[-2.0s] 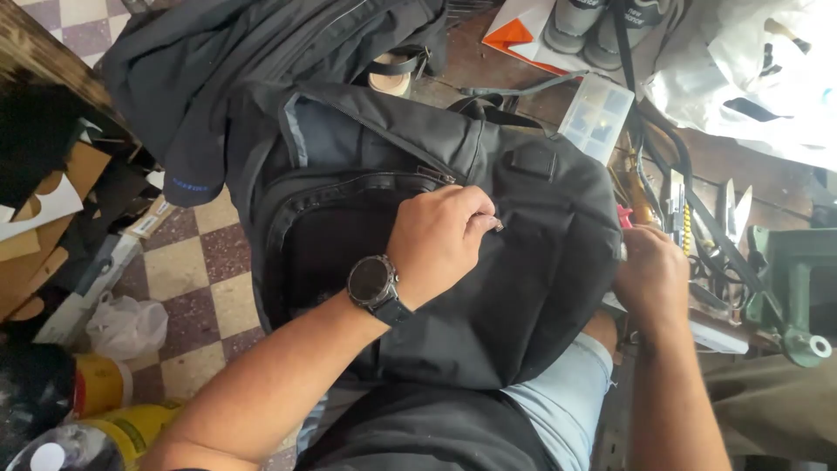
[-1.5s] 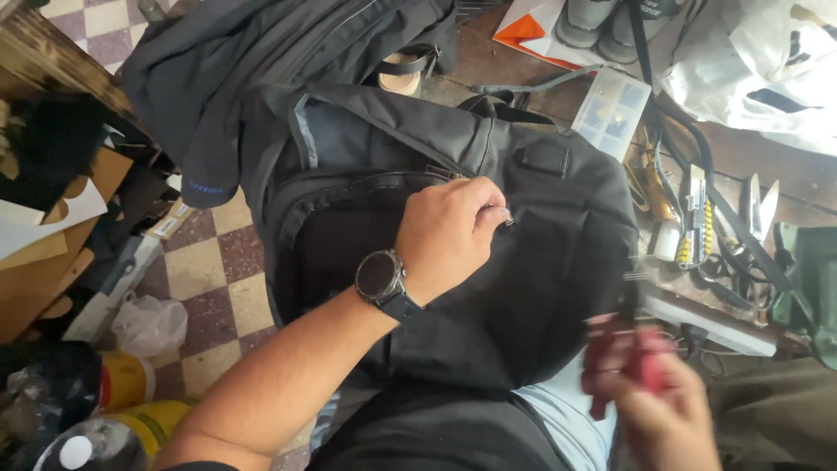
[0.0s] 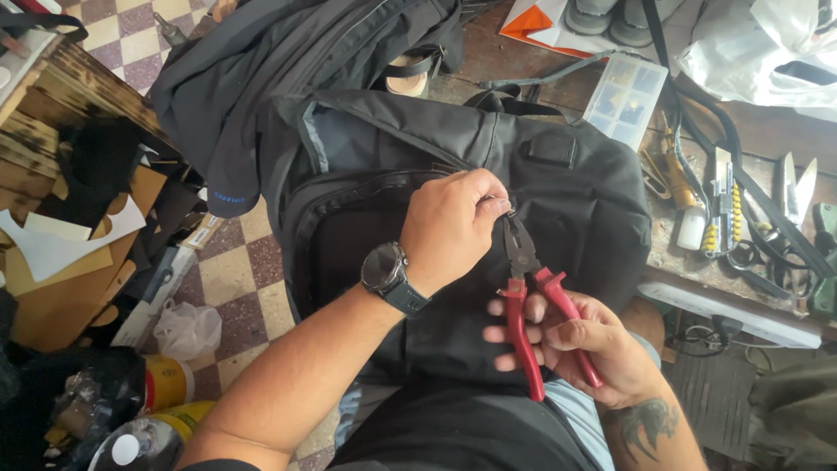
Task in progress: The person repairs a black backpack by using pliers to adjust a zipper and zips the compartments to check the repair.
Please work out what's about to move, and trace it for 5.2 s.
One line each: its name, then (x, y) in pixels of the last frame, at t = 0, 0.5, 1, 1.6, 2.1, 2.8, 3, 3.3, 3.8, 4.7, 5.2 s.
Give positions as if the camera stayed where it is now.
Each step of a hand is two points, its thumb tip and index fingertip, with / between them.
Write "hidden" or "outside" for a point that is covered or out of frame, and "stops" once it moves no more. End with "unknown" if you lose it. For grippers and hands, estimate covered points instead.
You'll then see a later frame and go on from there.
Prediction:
red-handled pliers: (531, 288) (534, 289) (535, 295) (534, 298) (530, 298) (535, 287) (534, 287) (536, 289) (535, 293) (543, 291) (551, 284)
left hand: (501, 200)/(498, 206) (502, 202)/(498, 208) (504, 205)/(496, 213) (491, 208)/(493, 217) (506, 208)/(495, 214) (500, 203)/(494, 211) (501, 203)/(492, 210) (501, 201)/(491, 208) (498, 203)/(491, 210) (504, 207)/(531, 209) (502, 204)/(518, 208)
right hand: (550, 337)/(535, 321) (549, 345)/(537, 321) (542, 357)/(548, 337) (545, 364)/(552, 347) (549, 362)/(516, 327) (562, 341)/(531, 320) (556, 340)/(540, 321) (557, 341)/(547, 322) (554, 349)/(525, 323) (554, 346)/(545, 323) (547, 343)/(533, 311)

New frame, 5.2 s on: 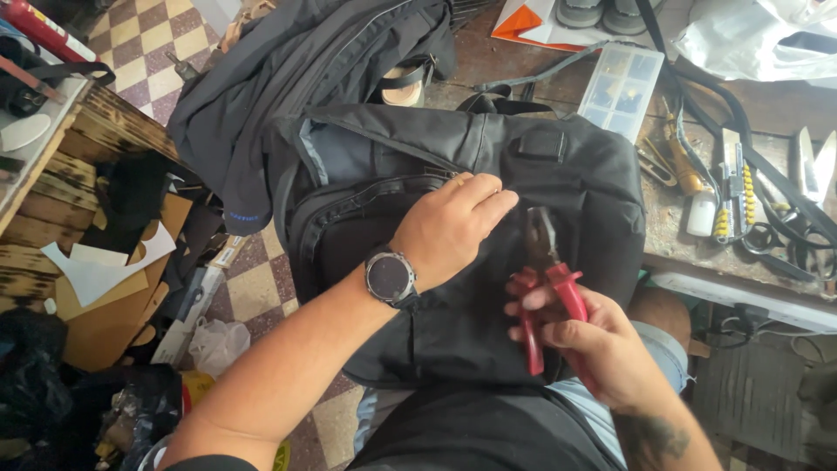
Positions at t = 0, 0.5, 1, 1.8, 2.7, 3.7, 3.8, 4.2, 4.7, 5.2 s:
red-handled pliers: (544, 279) (548, 235) (544, 270) (555, 253) (561, 224) (577, 242) (576, 241) (571, 236) (572, 234) (584, 240)
right hand: (544, 337)/(528, 306) (507, 260)/(513, 236) (539, 323)/(534, 289) (550, 269)/(569, 269) (565, 242)/(589, 230) (597, 263)/(602, 262) (603, 264)/(602, 260) (605, 262)/(601, 259) (591, 250)/(603, 256) (590, 255)/(617, 267)

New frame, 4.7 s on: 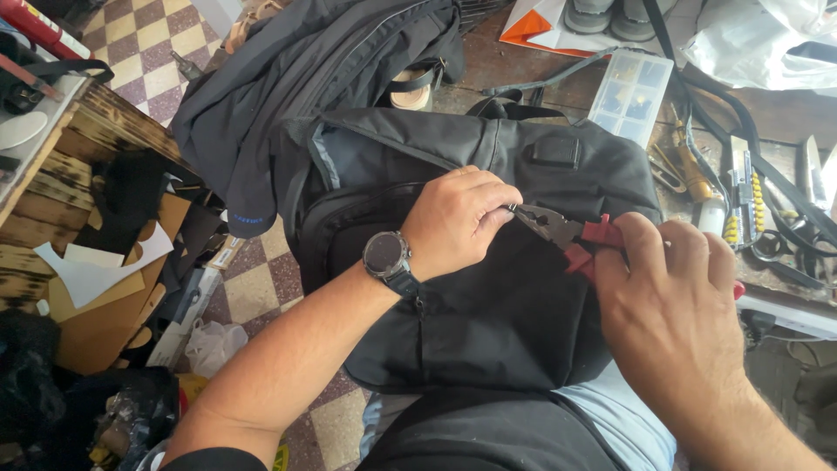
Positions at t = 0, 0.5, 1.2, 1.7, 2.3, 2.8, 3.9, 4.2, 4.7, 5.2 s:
black backpack: (473, 251) (474, 252) (462, 252) (455, 255) (454, 252) (453, 251) (446, 242) stops
red-handled pliers: (588, 245) (600, 251) (616, 271) (614, 280) (613, 285) (603, 288) (684, 309) (777, 188) (758, 169) (758, 169)
small metal zipper slider: (513, 208) (517, 210) (535, 228) (532, 232) (536, 235) (532, 230) (535, 223) (533, 222) (530, 227) (545, 225)
left hand: (506, 209)/(513, 208) (515, 219)/(519, 207) (508, 222)/(513, 233) (504, 229)/(491, 236) (504, 231)/(491, 235) (515, 222)/(495, 231) (525, 227)/(526, 228) (528, 229)/(526, 220) (527, 223)/(515, 238) (495, 219)/(501, 212)
right hand: (608, 262)/(621, 268) (606, 266)/(634, 279) (629, 295)/(639, 293) (630, 315)/(630, 311) (629, 329)/(614, 306) (618, 336)/(612, 317) (661, 346)/(647, 311) (747, 231)/(760, 217) (660, 202)/(666, 225) (558, 234)/(559, 213)

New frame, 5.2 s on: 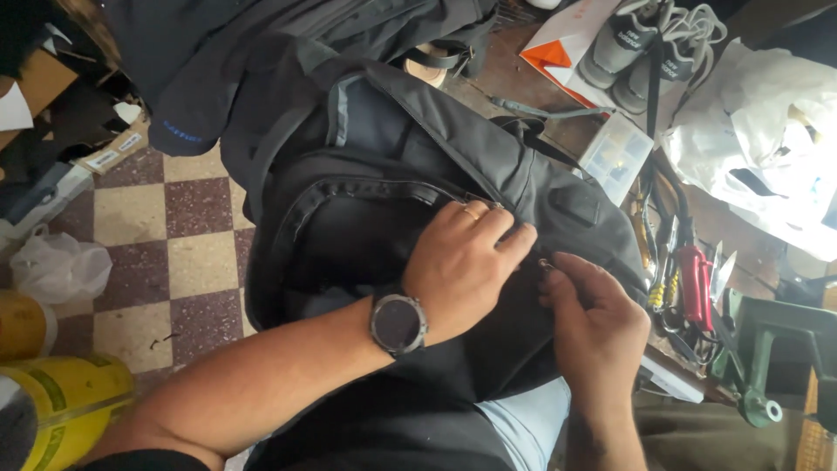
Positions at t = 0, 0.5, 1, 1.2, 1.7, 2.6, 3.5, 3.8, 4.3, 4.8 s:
black backpack: (442, 249) (438, 249) (447, 244) (449, 247) (454, 251) (459, 254) (465, 256) stops
small metal zipper slider: (544, 263) (542, 263) (546, 268) (545, 270) (538, 276) (544, 273) (549, 271) (547, 269) (541, 271) (530, 273)
left hand: (511, 246)/(519, 242) (478, 252)/(509, 209) (522, 266)/(538, 248) (525, 257)/(539, 255) (520, 261)/(531, 264) (526, 259)/(541, 247) (527, 270)/(538, 269) (533, 264)/(542, 262) (532, 255)/(544, 260) (522, 256)/(536, 266)
right hand: (556, 276)/(559, 256) (556, 277)/(553, 262) (553, 278)/(557, 270) (552, 278)/(553, 279) (540, 285)/(538, 287) (546, 279)/(549, 282) (553, 273)/(552, 280) (553, 276)/(554, 277) (546, 276)/(548, 280) (538, 280)/(538, 280)

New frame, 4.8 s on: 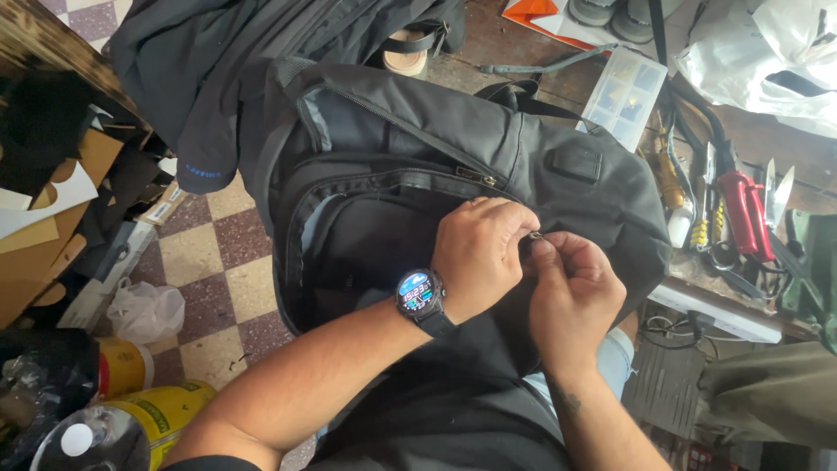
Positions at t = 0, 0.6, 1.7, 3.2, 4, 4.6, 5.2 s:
left hand: (520, 220)/(536, 227) (515, 226)/(535, 200) (499, 238)/(503, 227) (491, 232)/(499, 237) (518, 218)/(530, 218) (524, 217)/(527, 197) (522, 216)/(530, 210)

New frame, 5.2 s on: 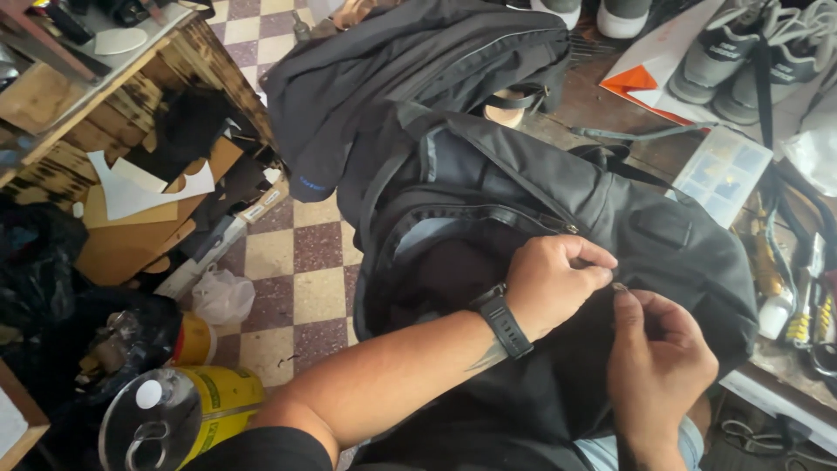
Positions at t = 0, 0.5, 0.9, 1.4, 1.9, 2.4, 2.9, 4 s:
left hand: (605, 273)/(614, 268) (605, 275)/(616, 268) (603, 275)/(619, 276) (604, 275)/(619, 269) (599, 273)/(618, 271) (611, 275)/(621, 270) (606, 279)/(621, 272) (593, 284)/(616, 272)
right hand: (630, 296)/(631, 296) (627, 292)/(631, 300) (630, 300)/(629, 299) (625, 300)/(630, 298) (625, 302)/(625, 303) (629, 301)/(634, 302) (625, 300)/(624, 300) (595, 311)/(609, 312)

